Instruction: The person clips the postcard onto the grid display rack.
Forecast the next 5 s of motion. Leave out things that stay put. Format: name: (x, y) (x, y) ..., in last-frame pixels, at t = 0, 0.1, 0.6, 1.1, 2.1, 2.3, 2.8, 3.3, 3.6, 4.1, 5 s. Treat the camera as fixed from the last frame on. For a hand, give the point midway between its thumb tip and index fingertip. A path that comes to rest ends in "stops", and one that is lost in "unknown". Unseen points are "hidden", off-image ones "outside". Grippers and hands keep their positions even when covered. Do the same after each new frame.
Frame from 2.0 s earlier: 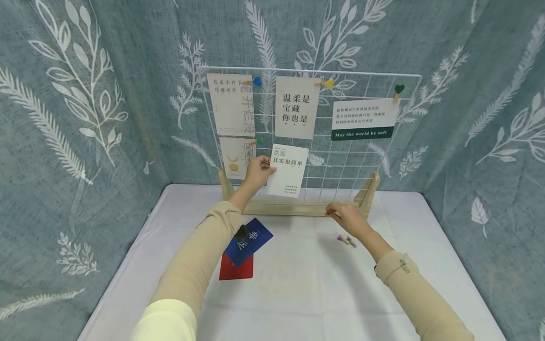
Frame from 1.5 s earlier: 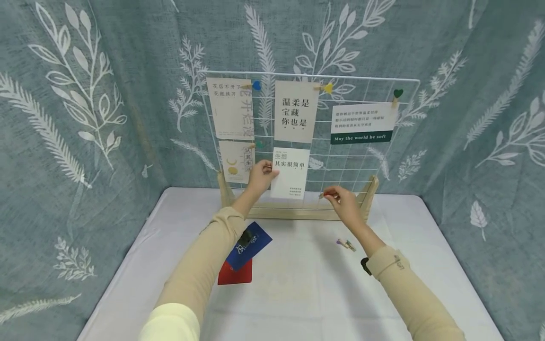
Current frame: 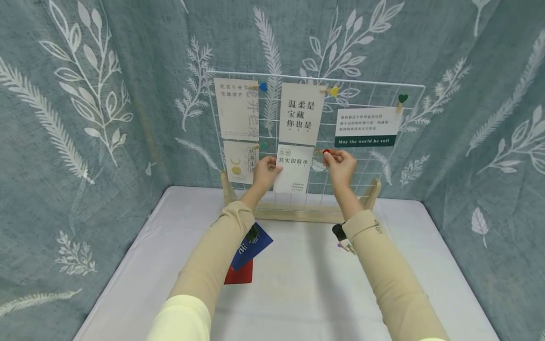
left hand: (272, 164) (273, 165) (271, 164) (272, 163) (271, 164) (271, 163) (271, 162) (269, 166) (269, 170) (266, 175) (241, 201)
right hand: (314, 151) (314, 152) (315, 150) (313, 151) (313, 154) (313, 155) (315, 155) (318, 160) (318, 164) (320, 171) (327, 197)

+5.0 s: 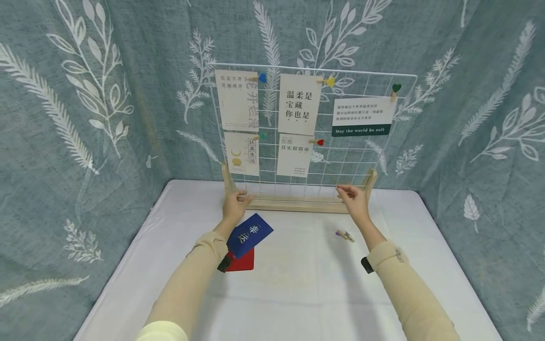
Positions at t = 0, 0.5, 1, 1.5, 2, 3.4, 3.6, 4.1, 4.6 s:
red postcard with script lettering: (241, 260) (241, 260) (241, 260) (241, 260) (242, 257) (246, 257) (243, 258) (233, 247) (219, 234)
left hand: (241, 193) (236, 205) (228, 225) (224, 240) (224, 247) (224, 247) (225, 246) (214, 248) (193, 233)
right hand: (325, 186) (328, 197) (332, 205) (336, 212) (338, 223) (339, 235) stops

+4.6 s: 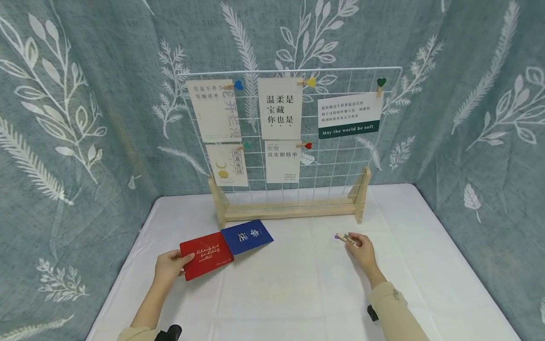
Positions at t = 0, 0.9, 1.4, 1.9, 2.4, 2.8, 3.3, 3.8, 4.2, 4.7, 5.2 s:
red postcard with script lettering: (207, 255) (194, 238) (215, 231) (233, 234) (242, 231) (244, 231) (251, 227) (253, 219) (251, 219) (256, 207) (263, 202)
left hand: (182, 253) (165, 243) (188, 233) (205, 234) (212, 233) (215, 232) (224, 228) (226, 224) (227, 227) (231, 217) (237, 211)

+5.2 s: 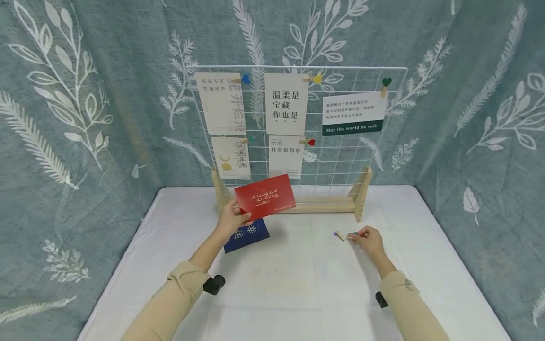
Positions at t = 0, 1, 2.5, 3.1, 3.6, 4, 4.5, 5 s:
red postcard with script lettering: (265, 197) (298, 192) (331, 174) (334, 166) (337, 163) stops
wooden clip with teal heart: (353, 236) (360, 213) (373, 158) (371, 148) (368, 142) (366, 142) (362, 146) (363, 146)
left hand: (239, 205) (269, 198) (297, 180) (301, 173) (304, 172) (303, 168) stops
right hand: (342, 235) (346, 207) (362, 156) (361, 146) (358, 141) (355, 140) (352, 142) (352, 143)

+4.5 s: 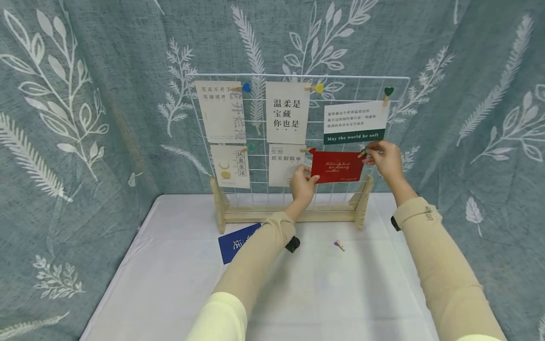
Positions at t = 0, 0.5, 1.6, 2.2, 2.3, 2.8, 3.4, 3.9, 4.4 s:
left hand: (304, 174) (303, 174) (300, 179) (293, 182) (293, 183) (282, 189) (268, 190) (256, 196) (239, 204)
right hand: (354, 149) (353, 150) (358, 151) (359, 167) (361, 171) (362, 185) (362, 195) (359, 208) (355, 220)

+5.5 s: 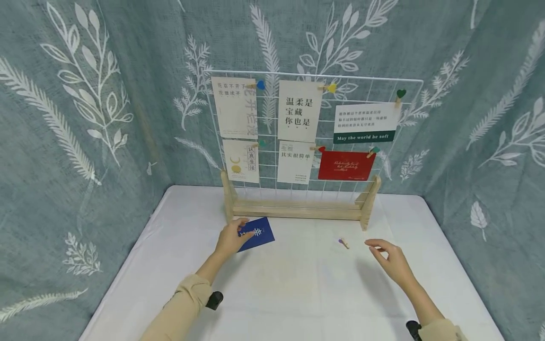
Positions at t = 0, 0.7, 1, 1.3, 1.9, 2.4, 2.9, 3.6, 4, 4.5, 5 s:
blue postcard with white Chinese characters: (255, 234) (251, 228) (249, 229) (252, 229) (252, 227) (248, 229) (244, 231) (247, 245) (245, 246) (244, 250) (255, 244)
left hand: (242, 224) (237, 230) (237, 229) (238, 231) (236, 235) (234, 235) (232, 236) (226, 239) (223, 244) (226, 246) (230, 246)
right hand: (354, 241) (345, 248) (342, 248) (343, 250) (339, 254) (327, 255) (326, 252) (335, 249) (338, 245) (336, 240) (332, 239)

